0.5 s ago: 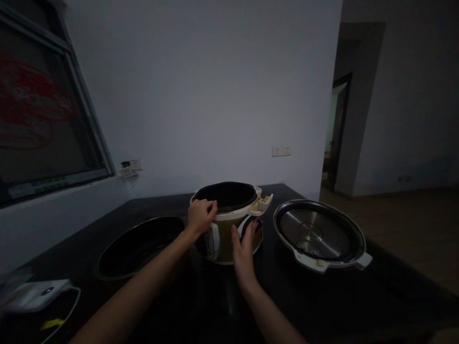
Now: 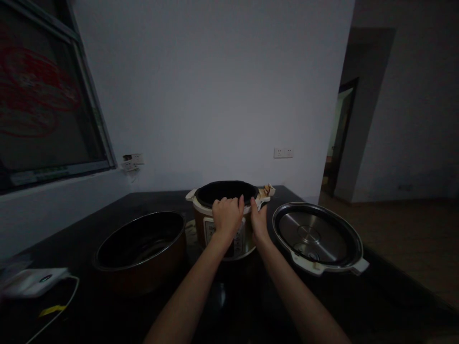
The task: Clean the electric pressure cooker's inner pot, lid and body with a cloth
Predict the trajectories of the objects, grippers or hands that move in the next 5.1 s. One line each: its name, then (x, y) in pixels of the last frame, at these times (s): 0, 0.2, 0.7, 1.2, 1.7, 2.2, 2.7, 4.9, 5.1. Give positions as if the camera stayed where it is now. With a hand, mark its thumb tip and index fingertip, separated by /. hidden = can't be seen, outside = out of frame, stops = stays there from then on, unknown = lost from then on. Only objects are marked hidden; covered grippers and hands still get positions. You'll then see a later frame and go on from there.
copper-colored inner pot with black lining: (141, 252) (141, 252) (141, 252) (141, 252) (141, 252) (141, 252) (141, 252) (138, 256) (123, 249)
black and white cloth: (261, 203) (262, 203) (264, 204) (261, 208) (260, 206) (259, 241) (237, 278) stops
left hand: (242, 197)/(237, 207) (247, 197)/(243, 204) (239, 204)/(236, 208) (235, 203)/(234, 207) (234, 201)/(235, 204) (230, 202)/(235, 193) (232, 273)/(240, 274) (81, 260)/(104, 248) (54, 257)/(83, 245)

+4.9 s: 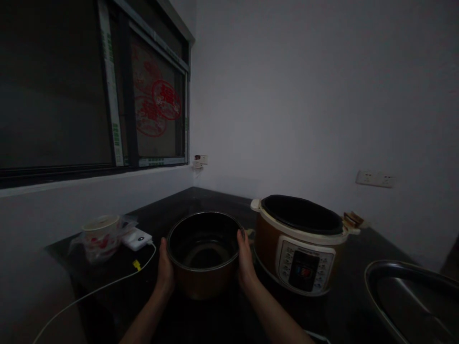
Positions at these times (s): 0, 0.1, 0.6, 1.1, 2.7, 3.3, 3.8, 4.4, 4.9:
copper-colored inner pot with black lining: (204, 255) (198, 246) (290, 172) (310, 183) (297, 210) (296, 210) (296, 209) (310, 216) (310, 216)
round cooker lid with steel underside: (420, 306) (420, 306) (420, 306) (420, 306) (420, 306) (420, 306) (420, 306) (420, 306) outside
left hand: (166, 238)/(179, 234) (154, 230)/(171, 228) (226, 154)/(247, 150) (284, 165)/(281, 166) (275, 205)/(272, 203) (275, 204)/(271, 200) (276, 202)/(272, 199) (335, 189)/(346, 186) outside
right hand: (241, 230)/(237, 221) (239, 224)/(240, 213) (346, 161)/(343, 141) (346, 163)/(346, 165) (322, 218)/(325, 214) unknown

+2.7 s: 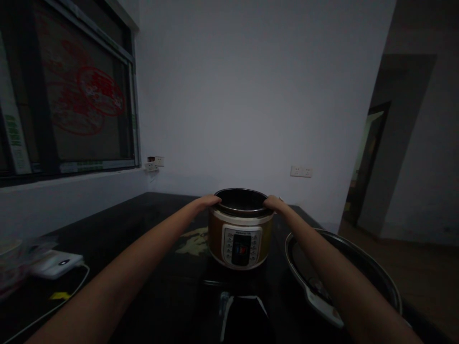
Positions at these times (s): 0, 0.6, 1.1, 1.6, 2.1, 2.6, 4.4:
round cooker lid with steel underside: (343, 279) (343, 279) (343, 279) (343, 279) (352, 278) (349, 277) (405, 298)
left hand: (224, 200)/(222, 198) (224, 199)/(222, 196) (224, 197)/(222, 195) (255, 180)/(263, 177) outside/(363, 308) (329, 324)/(352, 315) outside

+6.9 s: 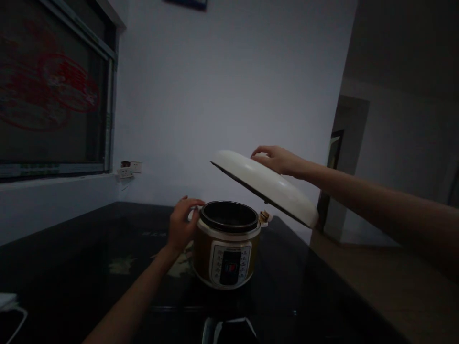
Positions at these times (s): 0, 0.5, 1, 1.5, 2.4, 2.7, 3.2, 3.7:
round cooker lid with steel underside: hidden (233, 207) (230, 213) stops
left hand: (200, 211)/(204, 207) (191, 202)/(194, 199) (195, 201)/(200, 197) (199, 202)/(203, 199) stops

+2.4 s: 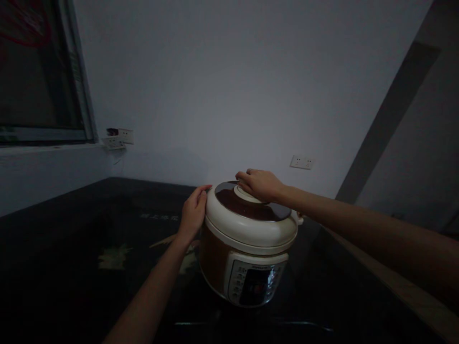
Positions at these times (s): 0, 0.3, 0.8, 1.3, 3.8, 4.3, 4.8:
gold and white pressure cooker body: (242, 262) (242, 262) (242, 262) (242, 262) (277, 262) (275, 258) (280, 253)
round cooker lid with steel underside: (251, 212) (251, 212) (250, 213) (249, 213) (281, 213) (280, 211) (288, 208)
left hand: (206, 191)/(212, 188) (207, 192)/(213, 189) (208, 190)/(213, 185) (209, 189)/(212, 185) (242, 206)/(243, 195) (242, 203)/(243, 194) (229, 206)/(229, 196)

